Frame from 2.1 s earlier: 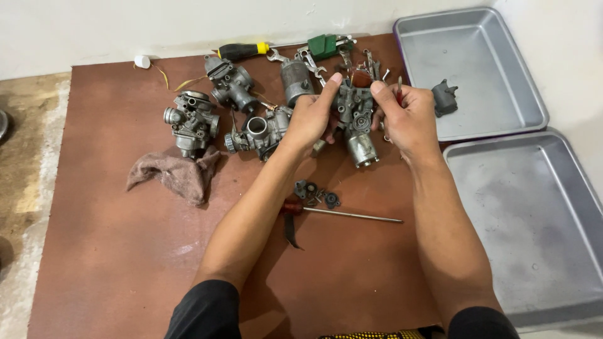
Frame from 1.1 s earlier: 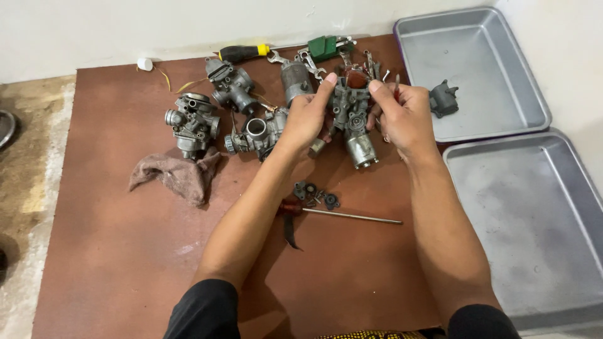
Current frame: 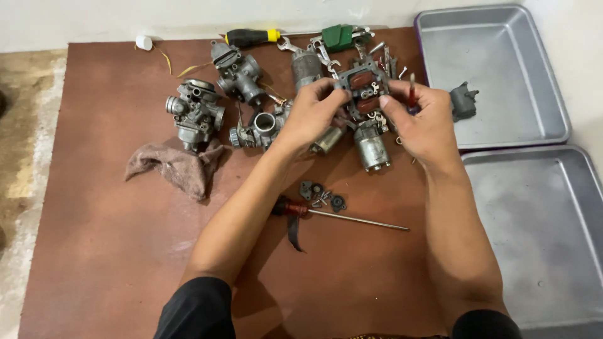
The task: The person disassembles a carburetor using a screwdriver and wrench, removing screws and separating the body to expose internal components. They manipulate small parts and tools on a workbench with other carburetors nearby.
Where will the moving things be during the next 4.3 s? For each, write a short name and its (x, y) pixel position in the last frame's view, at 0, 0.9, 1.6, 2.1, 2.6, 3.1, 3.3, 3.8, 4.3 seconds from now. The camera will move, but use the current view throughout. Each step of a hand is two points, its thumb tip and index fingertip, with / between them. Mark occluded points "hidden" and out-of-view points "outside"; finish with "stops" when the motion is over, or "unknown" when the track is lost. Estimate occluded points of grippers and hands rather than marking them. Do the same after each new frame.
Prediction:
grey carburetor body with brown floats: (363, 90) (364, 87) (361, 92) (362, 92) (368, 116) (348, 164) (346, 168) (346, 163) (346, 161)
small clear screwdriver with red cap: (413, 98) (405, 103) (404, 107) (409, 109) (414, 126) (387, 177) (383, 177) (393, 175) (418, 153)
left hand: (346, 92)/(350, 95) (345, 92)/(354, 97) (344, 91)/(352, 95) (346, 100)/(348, 82) (352, 128)/(351, 100) (332, 181)/(334, 150) (332, 182)/(334, 154) (333, 178)/(332, 151) (334, 177)/(333, 151)
right hand: (383, 101)/(378, 87) (366, 111)/(375, 85) (377, 115)/(377, 81) (388, 114)/(380, 84) (386, 138)/(385, 119) (361, 188)/(360, 172) (359, 191)/(362, 180) (375, 183)/(376, 167) (428, 156)/(416, 139)

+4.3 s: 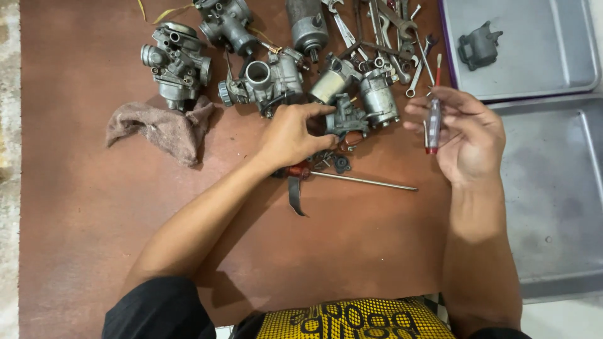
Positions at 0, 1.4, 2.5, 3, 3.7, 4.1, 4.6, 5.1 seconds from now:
small clear screwdriver with red cap: (434, 111) (407, 113) (418, 114) (402, 114) (399, 158) stops
silver combination wrench: (417, 73) (417, 73) (417, 73) (417, 73) (417, 73) (417, 73) (417, 73) (424, 97)
right hand: (446, 116)/(435, 95) (394, 119)/(394, 108) (403, 118)/(404, 109) (394, 118)/(392, 111) (405, 170)/(408, 161) (363, 199)/(374, 184) (423, 111)/(421, 86) (407, 122)/(421, 109)

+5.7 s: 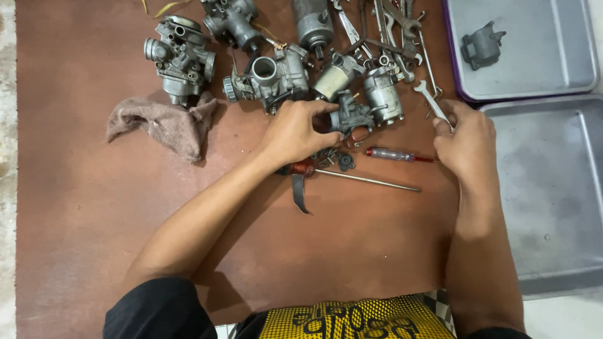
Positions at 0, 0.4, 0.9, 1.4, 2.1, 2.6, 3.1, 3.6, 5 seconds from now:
silver combination wrench: (437, 109) (426, 127) (413, 133) (414, 135) (409, 135) (405, 139) stops
right hand: (438, 119)/(442, 103) (436, 139)/(439, 127) (430, 141)/(425, 134) (430, 140)/(426, 135) (427, 143)/(421, 134) (420, 147)/(415, 141) (419, 148)/(413, 142) (420, 147)/(415, 140) (417, 153)/(412, 146)

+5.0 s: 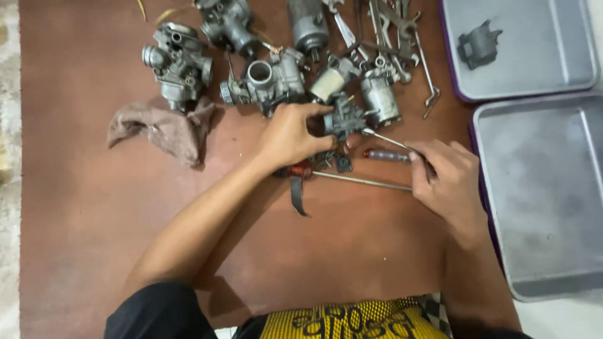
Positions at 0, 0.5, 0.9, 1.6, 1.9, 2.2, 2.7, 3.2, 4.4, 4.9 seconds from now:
silver combination wrench: (401, 144) (408, 145) (429, 127) (427, 127) (431, 126) (426, 130) (407, 110) (414, 107) stops
left hand: (331, 140)/(328, 108) (331, 142)/(328, 109) (332, 131)/(330, 121) (331, 121)/(332, 125) (331, 122)/(332, 124) (332, 124)/(332, 127) (333, 124)/(331, 129) (333, 124)/(330, 129) (336, 132)/(328, 128) (335, 133)/(326, 120)
right hand: (415, 153)/(410, 146) (421, 151)/(419, 143) (437, 140)/(439, 130) (435, 140)/(436, 131) (438, 139)/(441, 129) (427, 140)/(433, 132) (411, 119)/(416, 117) (407, 115)/(409, 112) (370, 128)/(374, 126) (386, 167)/(390, 154)

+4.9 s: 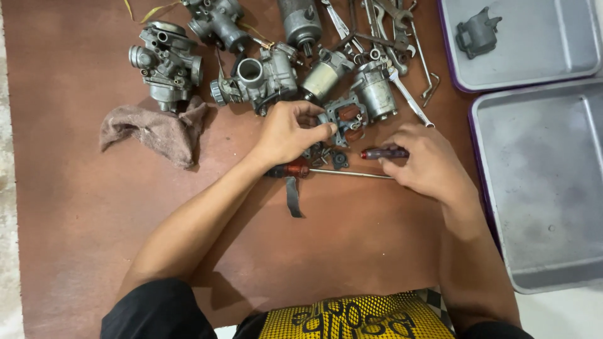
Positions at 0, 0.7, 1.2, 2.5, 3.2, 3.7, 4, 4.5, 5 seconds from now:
small clear screwdriver with red cap: (394, 153) (391, 152) (389, 150) (420, 121) (422, 120) (419, 123) (407, 127) (406, 126) (402, 125)
left hand: (331, 128)/(322, 115) (331, 133)/(324, 111) (328, 135)/(323, 103) (330, 135)/(327, 101) (313, 138)/(316, 107) stops
right hand: (384, 161)/(388, 148) (383, 154)/(387, 144) (381, 152)/(387, 146) (424, 120)/(437, 107) (419, 123)/(435, 112) (420, 124)/(435, 120) (404, 129)/(424, 121) (402, 127)/(421, 122) (397, 129)/(415, 117)

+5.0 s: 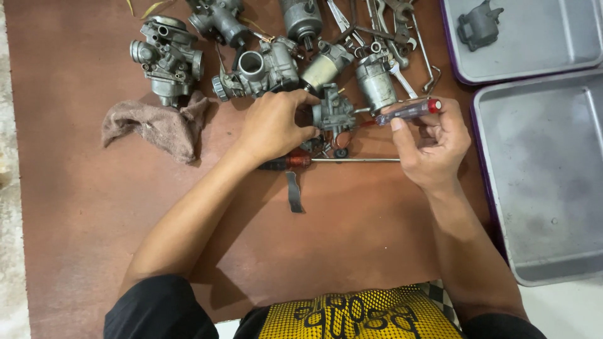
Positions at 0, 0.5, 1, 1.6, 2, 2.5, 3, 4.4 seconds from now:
grey carburetor body with brown floats: (334, 113) (333, 112) (334, 113) (348, 110) stops
small clear screwdriver with red cap: (400, 114) (398, 115) (398, 115) (397, 112) (397, 103) (389, 81) (394, 88) (393, 95)
silver combination wrench: (409, 89) (409, 89) (409, 89) (409, 89) (411, 91) (413, 94) (413, 97) (464, 66)
left hand: (315, 132)/(315, 102) (315, 135)/(314, 95) (328, 139)/(327, 96) (373, 114)/(371, 77) (412, 118)/(419, 90) (401, 98)/(389, 80) (403, 105)/(399, 81) (409, 113)/(409, 89)
right hand: (396, 120)/(415, 106) (396, 121)/(415, 107) (394, 122)/(414, 107) (393, 121)/(412, 100) (395, 118)/(398, 106) (418, 108)/(429, 92) (416, 113)/(428, 103) (472, 99)/(465, 90)

